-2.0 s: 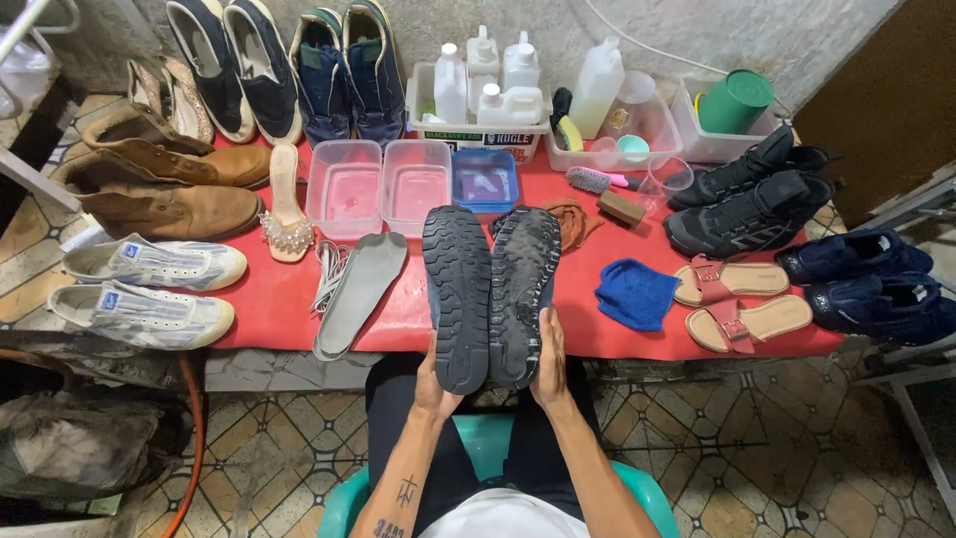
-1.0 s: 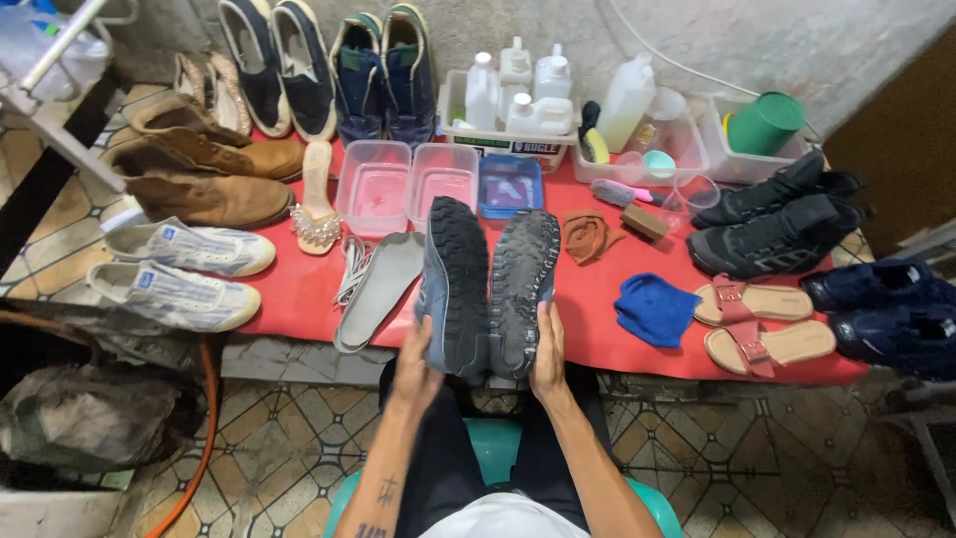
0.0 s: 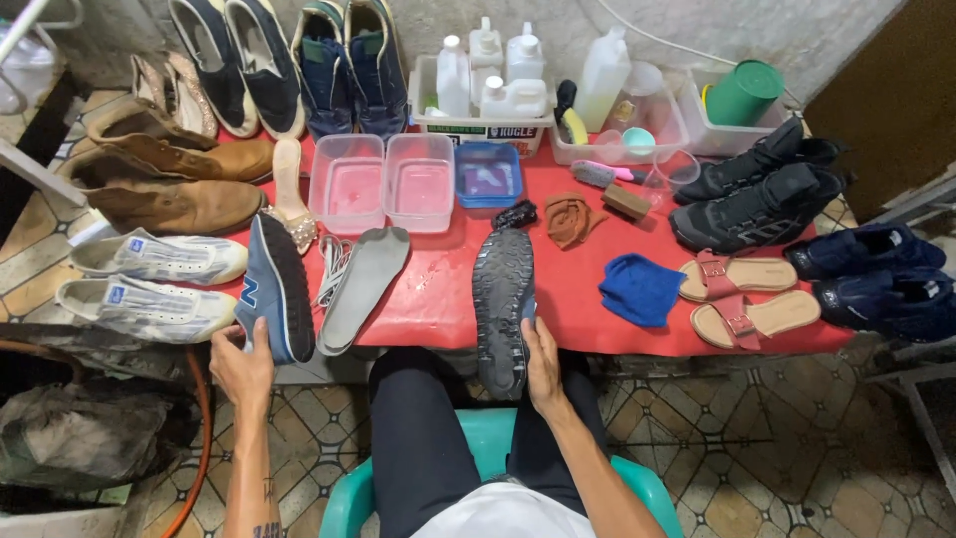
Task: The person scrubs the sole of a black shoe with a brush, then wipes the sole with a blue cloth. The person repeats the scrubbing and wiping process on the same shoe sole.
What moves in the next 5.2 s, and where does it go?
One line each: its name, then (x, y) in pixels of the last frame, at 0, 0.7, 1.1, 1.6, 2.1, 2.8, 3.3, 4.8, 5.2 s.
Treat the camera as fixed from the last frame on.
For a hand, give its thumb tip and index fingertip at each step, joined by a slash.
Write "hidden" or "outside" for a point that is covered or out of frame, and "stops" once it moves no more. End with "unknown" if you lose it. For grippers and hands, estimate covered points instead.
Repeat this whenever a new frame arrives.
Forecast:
blue sneaker with muddy black sole: (503, 311) (458, 311) (422, 308) (414, 301) (421, 298) (419, 295) (414, 295) (427, 307) (441, 301)
black scrub brush: (515, 215) (515, 215) (515, 215) (516, 221) (505, 197) (415, 170) (415, 154) (438, 281) (389, 320)
left hand: (259, 323)/(236, 332) (466, 348)/(416, 315) (430, 334)/(391, 295) (418, 330)/(376, 294) (424, 330)/(382, 306) (422, 329)/(383, 302) (417, 328)/(378, 302) (432, 337)/(399, 303) (431, 336)/(404, 308)
right hand: (525, 321)/(538, 314) (470, 331)/(464, 314) (528, 248)/(536, 238) (519, 234)/(536, 195) (498, 206)/(507, 186) (417, 181)/(424, 167) (409, 163)/(420, 144) (443, 292)/(432, 264) (406, 326)/(386, 304)

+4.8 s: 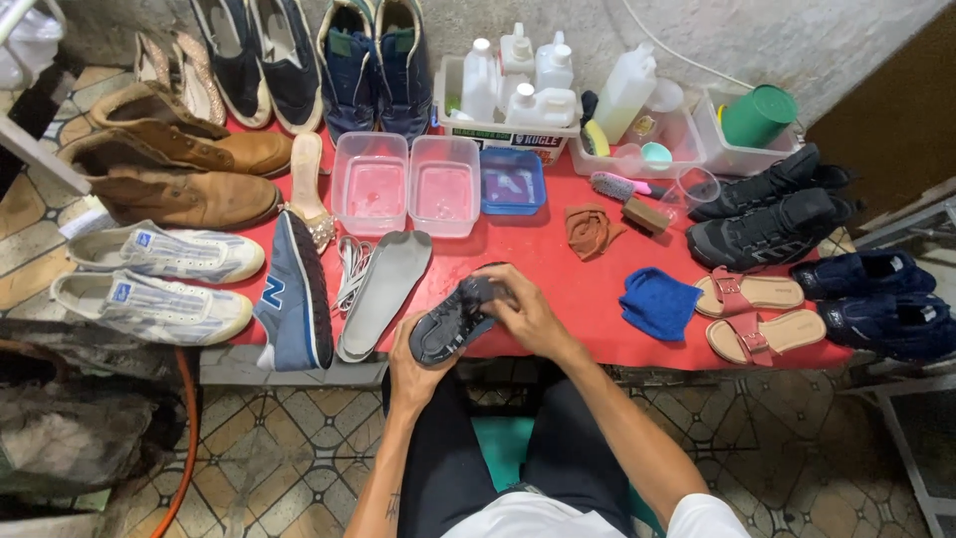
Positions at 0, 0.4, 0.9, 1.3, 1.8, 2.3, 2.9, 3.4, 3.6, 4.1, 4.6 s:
blue sneaker with muddy black sole: (459, 317) (470, 311) (456, 320) (467, 313) (460, 315) (462, 313) (460, 307) (461, 302) (451, 296) (492, 291) (517, 297)
black scrub brush: (481, 293) (433, 333) (481, 286) (512, 256) (500, 282) (505, 280) (476, 310) (440, 305) (450, 286) (508, 278) (467, 294)
left hand: (464, 349)/(430, 312) (459, 347)/(432, 316) (461, 349)/(430, 318) (461, 348)/(430, 321) (462, 351)/(428, 324) (464, 348)/(423, 317) (463, 337)/(427, 304) (450, 333)/(422, 291) (448, 319)/(422, 273) (478, 311)/(469, 270) (468, 317)/(469, 275)
right hand: (481, 304)/(471, 275) (444, 338)/(426, 315) (488, 295)/(477, 271) (517, 265)/(504, 243) (502, 293)/(492, 270) (505, 292)/(494, 266) (465, 341)/(463, 301) (441, 343)/(423, 305) (446, 323)/(440, 277) (494, 310)/(493, 272) (467, 327)/(451, 295)

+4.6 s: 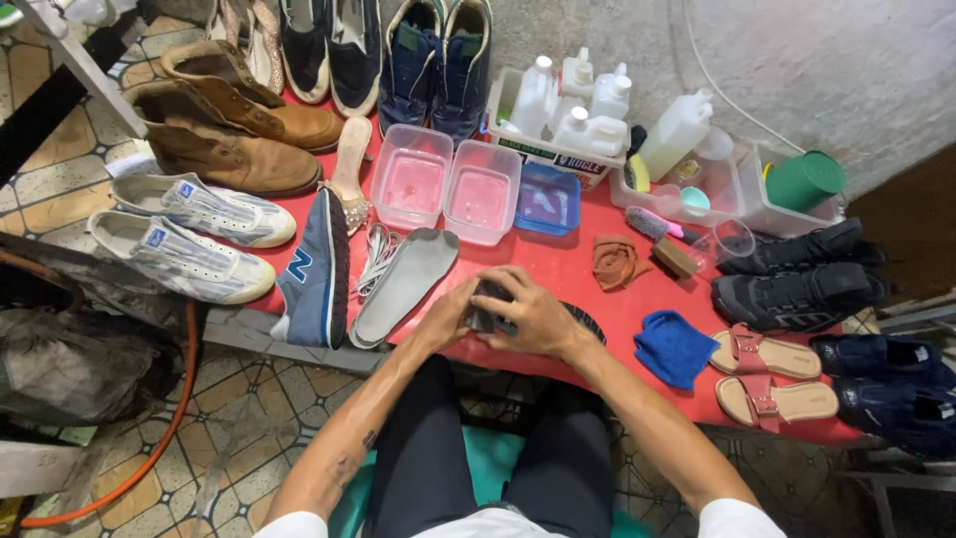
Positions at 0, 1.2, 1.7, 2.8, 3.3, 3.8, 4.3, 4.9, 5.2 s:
black scrub brush: (490, 303) (498, 289) (490, 300) (500, 306) (511, 287) (505, 281) (498, 291) (510, 311) (502, 296)
right hand: (482, 335)/(473, 301) (488, 304)/(487, 277) (483, 334)/(471, 302) (492, 333)/(484, 304) (501, 314)/(492, 285) (494, 301)/(491, 272) (489, 313)/(485, 284) (504, 336)/(495, 310) (489, 322)/(485, 293)

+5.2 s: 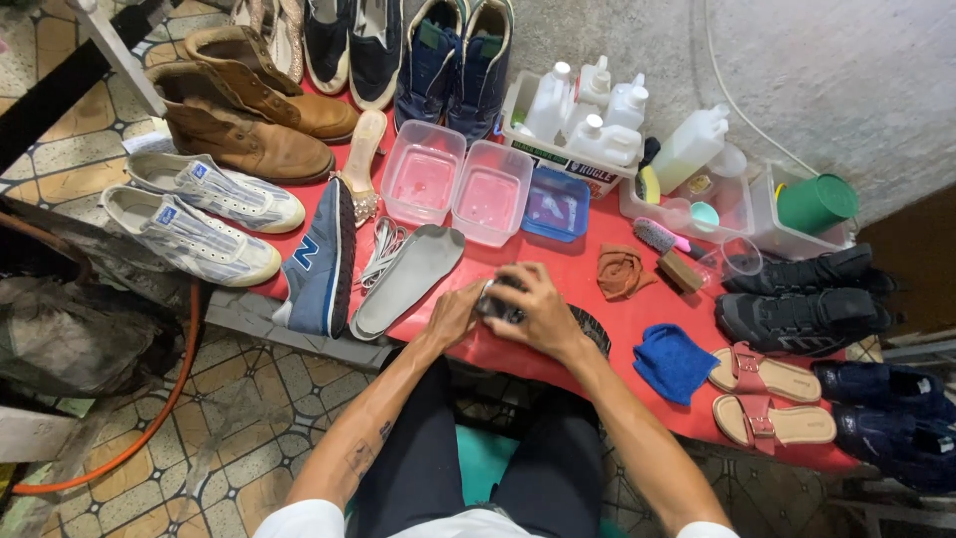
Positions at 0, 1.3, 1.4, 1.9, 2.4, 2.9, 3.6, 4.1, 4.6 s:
black scrub brush: (505, 297) (499, 292) (509, 306) (516, 311) (513, 307) (512, 302) (522, 286) stops
right hand: (489, 322)/(488, 293) (483, 317)/(484, 286) (488, 335)/(487, 307) (500, 336)/(500, 310) (502, 335)/(499, 310) (503, 331)/(498, 305) (501, 301)/(508, 278) stops

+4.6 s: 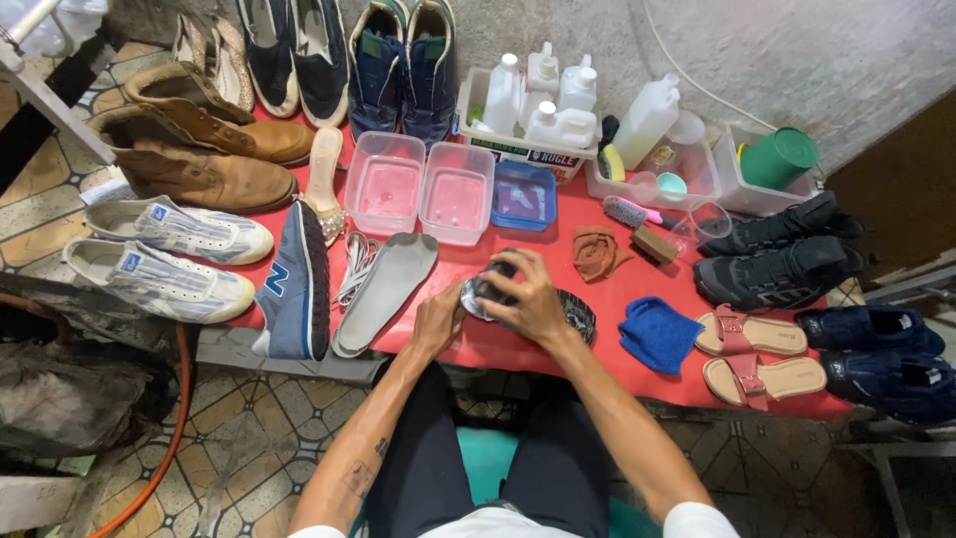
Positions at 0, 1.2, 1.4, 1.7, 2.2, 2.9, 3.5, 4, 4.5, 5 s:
black scrub brush: (499, 281) (500, 311) (514, 285) (513, 299) (517, 298) (504, 304) (511, 290) (504, 302) (487, 313) (500, 279)
left hand: (463, 310)/(473, 284) (462, 309)/(472, 287) (465, 309)/(472, 287) (461, 307)/(473, 288) (465, 311)/(473, 286) (493, 329)/(482, 293) (477, 319)/(475, 302) (469, 313)/(472, 303) stops
right hand: (481, 300)/(482, 277) (482, 334)/(482, 314) (498, 298)/(499, 278) (501, 321)/(497, 301) (499, 320)/(497, 298) (488, 326)/(485, 303) (497, 309)/(494, 287) (488, 320)/(486, 302) (476, 335)/(473, 321) (485, 294)/(487, 275)

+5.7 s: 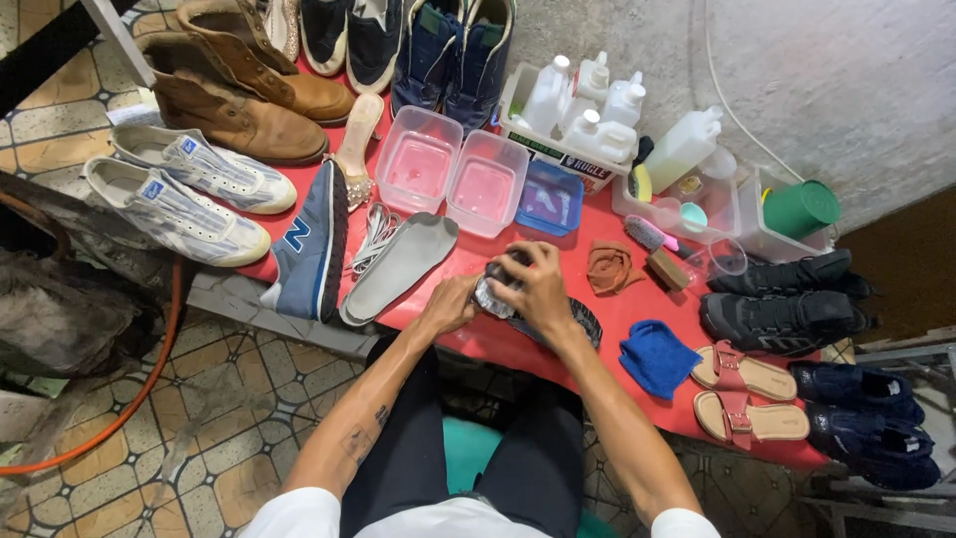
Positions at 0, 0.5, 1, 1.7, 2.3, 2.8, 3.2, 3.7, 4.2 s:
black scrub brush: (508, 269) (484, 293) (513, 276) (490, 303) (520, 286) (510, 279) (521, 282) (520, 282) (513, 306)
right hand: (492, 283)/(495, 262) (466, 320)/(468, 298) (495, 291)/(498, 272) (477, 328)/(474, 307) (502, 300)/(510, 281) (489, 291)/(500, 273) (507, 295)/(509, 278) (505, 300)/(506, 283) (501, 331)/(498, 314)

